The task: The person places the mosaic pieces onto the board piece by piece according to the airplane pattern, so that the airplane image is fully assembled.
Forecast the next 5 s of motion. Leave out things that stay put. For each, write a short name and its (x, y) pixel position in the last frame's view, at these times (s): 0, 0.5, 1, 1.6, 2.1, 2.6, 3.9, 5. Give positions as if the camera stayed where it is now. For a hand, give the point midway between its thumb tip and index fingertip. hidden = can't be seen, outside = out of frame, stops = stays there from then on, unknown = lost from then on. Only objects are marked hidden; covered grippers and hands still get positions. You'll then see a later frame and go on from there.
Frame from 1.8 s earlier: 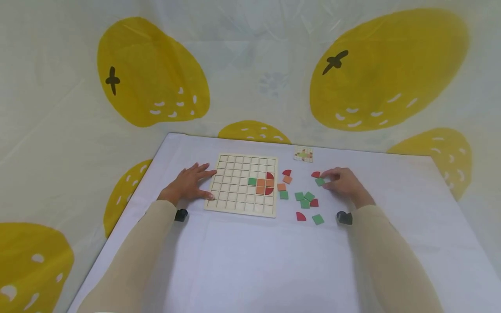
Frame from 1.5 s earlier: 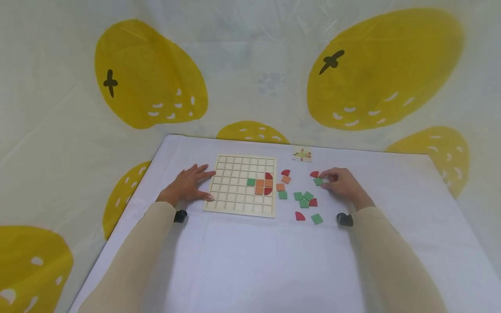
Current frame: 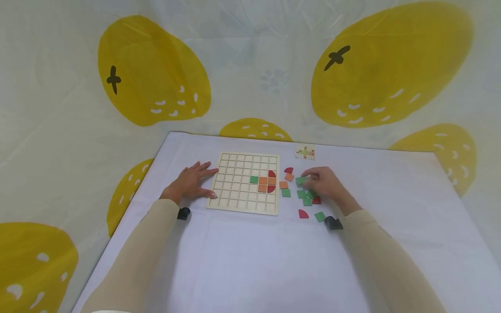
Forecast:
green square tile: (301, 181) (292, 183) (284, 184) (275, 183) (267, 183) (263, 184) (254, 186) (253, 186)
right hand: (307, 180) (297, 182) (290, 183) (279, 183) (273, 183) (268, 185) (260, 186) (259, 187)

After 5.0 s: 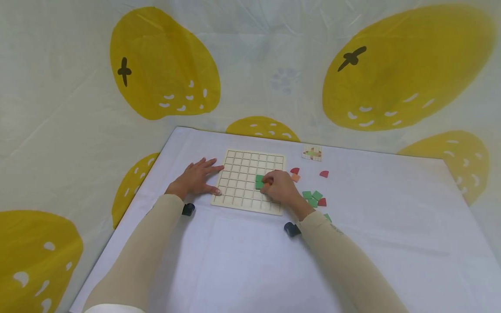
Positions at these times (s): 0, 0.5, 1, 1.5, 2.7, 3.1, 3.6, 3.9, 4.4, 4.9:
green square tile: (307, 195) (307, 195) hidden hidden (302, 191) (295, 191) (288, 189) (282, 189) (273, 188) (265, 185)
right hand: (265, 186) (264, 188) (274, 186) (302, 190) (308, 192) (302, 191) (292, 189) (287, 190) (276, 189) (271, 187)

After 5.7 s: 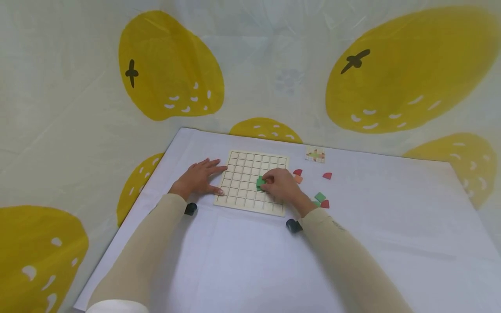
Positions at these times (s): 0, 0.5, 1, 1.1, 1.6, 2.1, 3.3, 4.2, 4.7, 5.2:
right hand: (265, 184) (260, 183) (258, 181) (258, 180) (258, 179) (258, 179) (283, 186) (301, 194) stops

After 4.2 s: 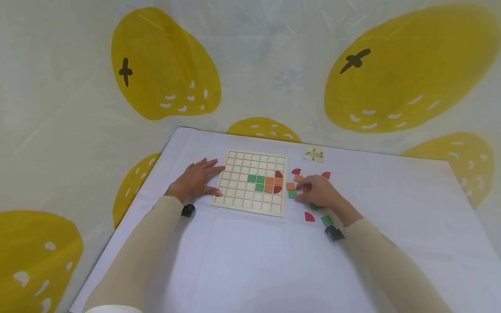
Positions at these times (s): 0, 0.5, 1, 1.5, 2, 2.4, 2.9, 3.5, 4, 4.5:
green square tile: (292, 194) (290, 195) (292, 195) (289, 194) (282, 193) (275, 193) (269, 193) (263, 191) (258, 189) (252, 187)
right hand: (300, 194) (297, 196) (297, 197) (294, 196) (287, 195) (279, 196) (273, 196) (268, 194) (263, 192) (257, 189)

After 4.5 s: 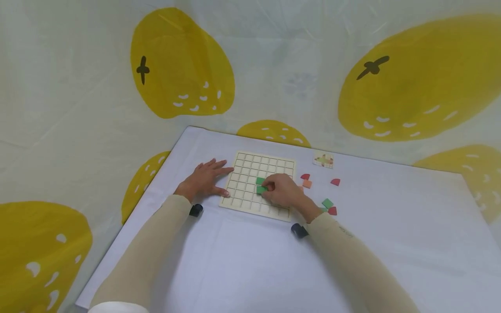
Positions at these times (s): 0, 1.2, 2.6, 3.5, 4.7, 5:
green square tile: (261, 190) (254, 183) (252, 179) stops
right hand: (266, 192) (260, 186) (257, 181) (257, 180) (275, 186) (281, 188)

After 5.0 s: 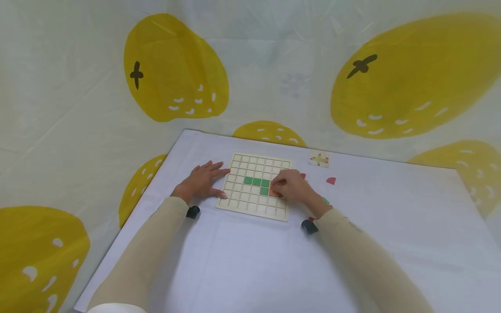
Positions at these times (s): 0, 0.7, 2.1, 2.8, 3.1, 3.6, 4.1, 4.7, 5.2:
green square tile: (319, 210) (319, 210) (318, 209) (315, 209) (309, 207) (298, 205) (284, 201) (273, 198) (266, 196)
right hand: (277, 187) (300, 195) (325, 211) (322, 211) (316, 209) (304, 207) (290, 204) (278, 201) (272, 199)

